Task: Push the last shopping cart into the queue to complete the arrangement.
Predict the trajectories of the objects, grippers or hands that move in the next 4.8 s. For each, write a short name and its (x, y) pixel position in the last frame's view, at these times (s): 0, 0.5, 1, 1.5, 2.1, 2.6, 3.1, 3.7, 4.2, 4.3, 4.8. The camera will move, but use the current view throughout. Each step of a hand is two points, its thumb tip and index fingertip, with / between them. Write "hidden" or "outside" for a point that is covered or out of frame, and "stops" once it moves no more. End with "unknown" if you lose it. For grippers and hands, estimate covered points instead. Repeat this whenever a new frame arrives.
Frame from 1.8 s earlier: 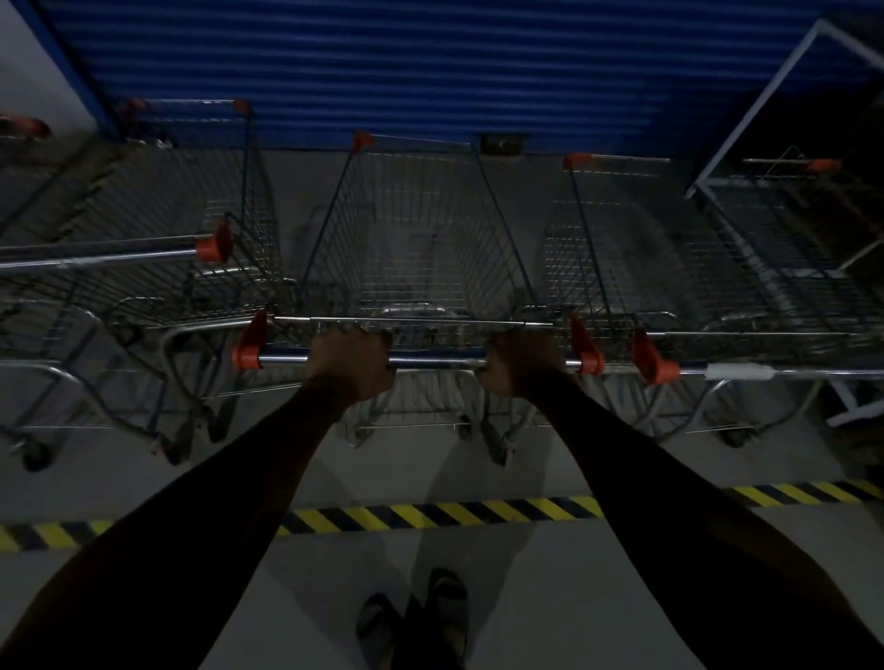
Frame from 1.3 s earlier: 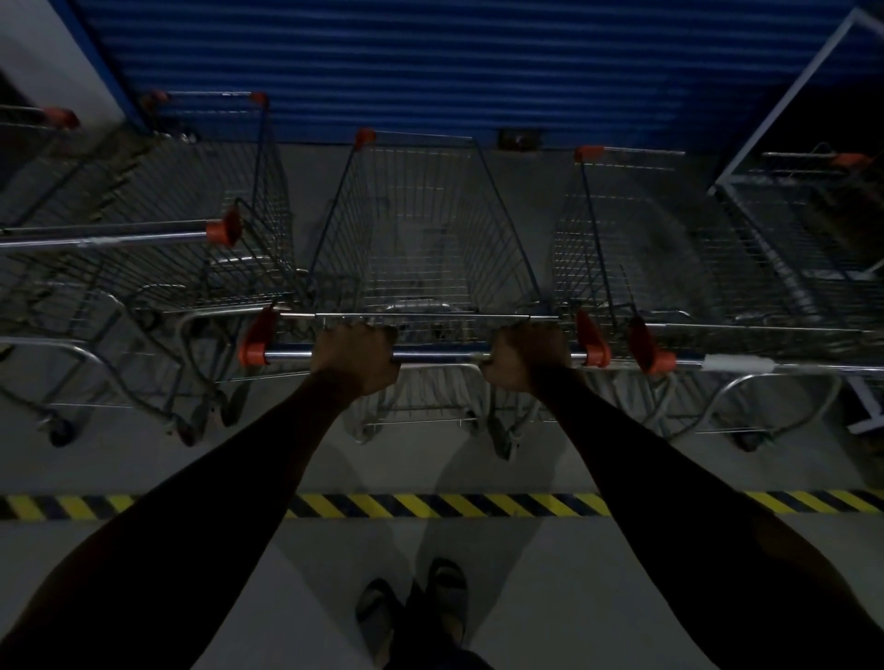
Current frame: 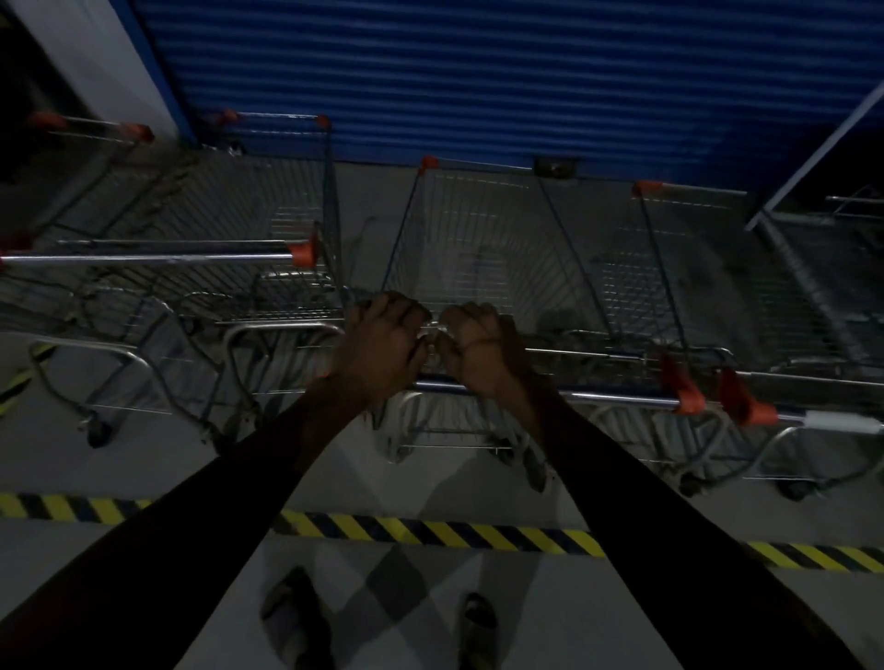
wire shopping cart with red corners: (235, 221) (235, 221) (239, 210) (243, 221) (240, 247) (239, 257) (235, 258) (233, 262) stops
left hand: (423, 343)/(420, 325) (206, 294)/(207, 256) (173, 300)/(164, 253) (120, 286)/(127, 269) (92, 329)/(103, 309) (86, 344)/(95, 327) (84, 348)/(93, 327) (80, 356)/(90, 333) (81, 361)/(84, 339) stops
right hand: (440, 337)/(447, 327) (230, 281)/(247, 261) (209, 272)/(220, 252) (188, 288)/(215, 278) (165, 332)/(205, 326) (169, 352)/(202, 337) (164, 357)/(194, 346) (161, 362)/(190, 349) (156, 369)/(191, 349) stops

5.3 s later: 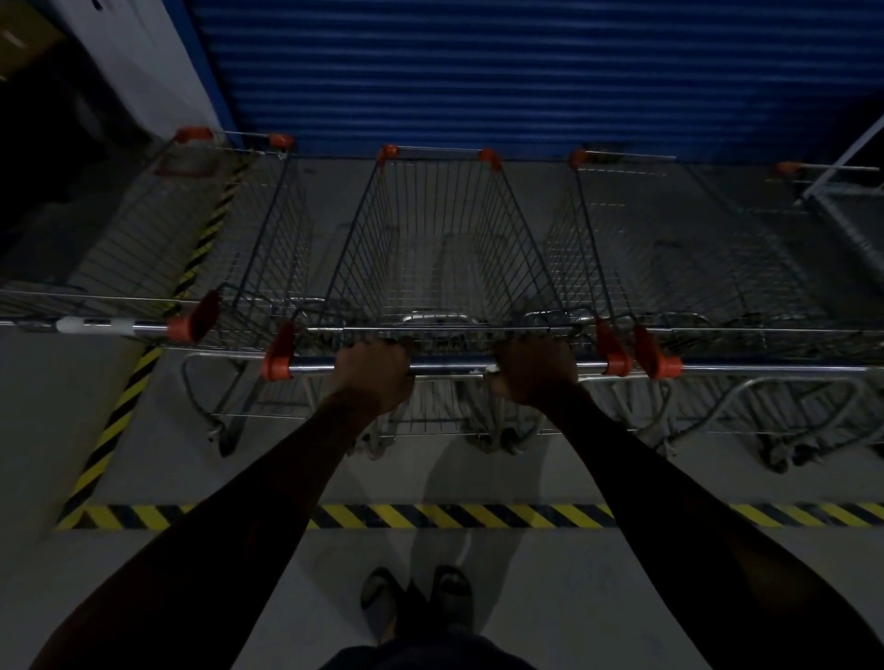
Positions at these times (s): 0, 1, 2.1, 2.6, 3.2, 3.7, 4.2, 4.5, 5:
left hand: (408, 372)/(399, 349) (414, 376)/(405, 355) (369, 330)/(370, 325) (176, 302)/(198, 287) (13, 316)/(22, 328) (38, 326)/(43, 315) (46, 344)/(40, 332) (33, 345)/(32, 335) (38, 350)/(31, 337)
right hand: (487, 374)/(503, 357) (495, 376)/(509, 358) (388, 329)/(406, 331) (195, 322)/(221, 296) (77, 347)/(94, 316) (103, 330)/(134, 313) (110, 341)/(136, 325) (105, 347)/(128, 338) (102, 347)/(124, 333)

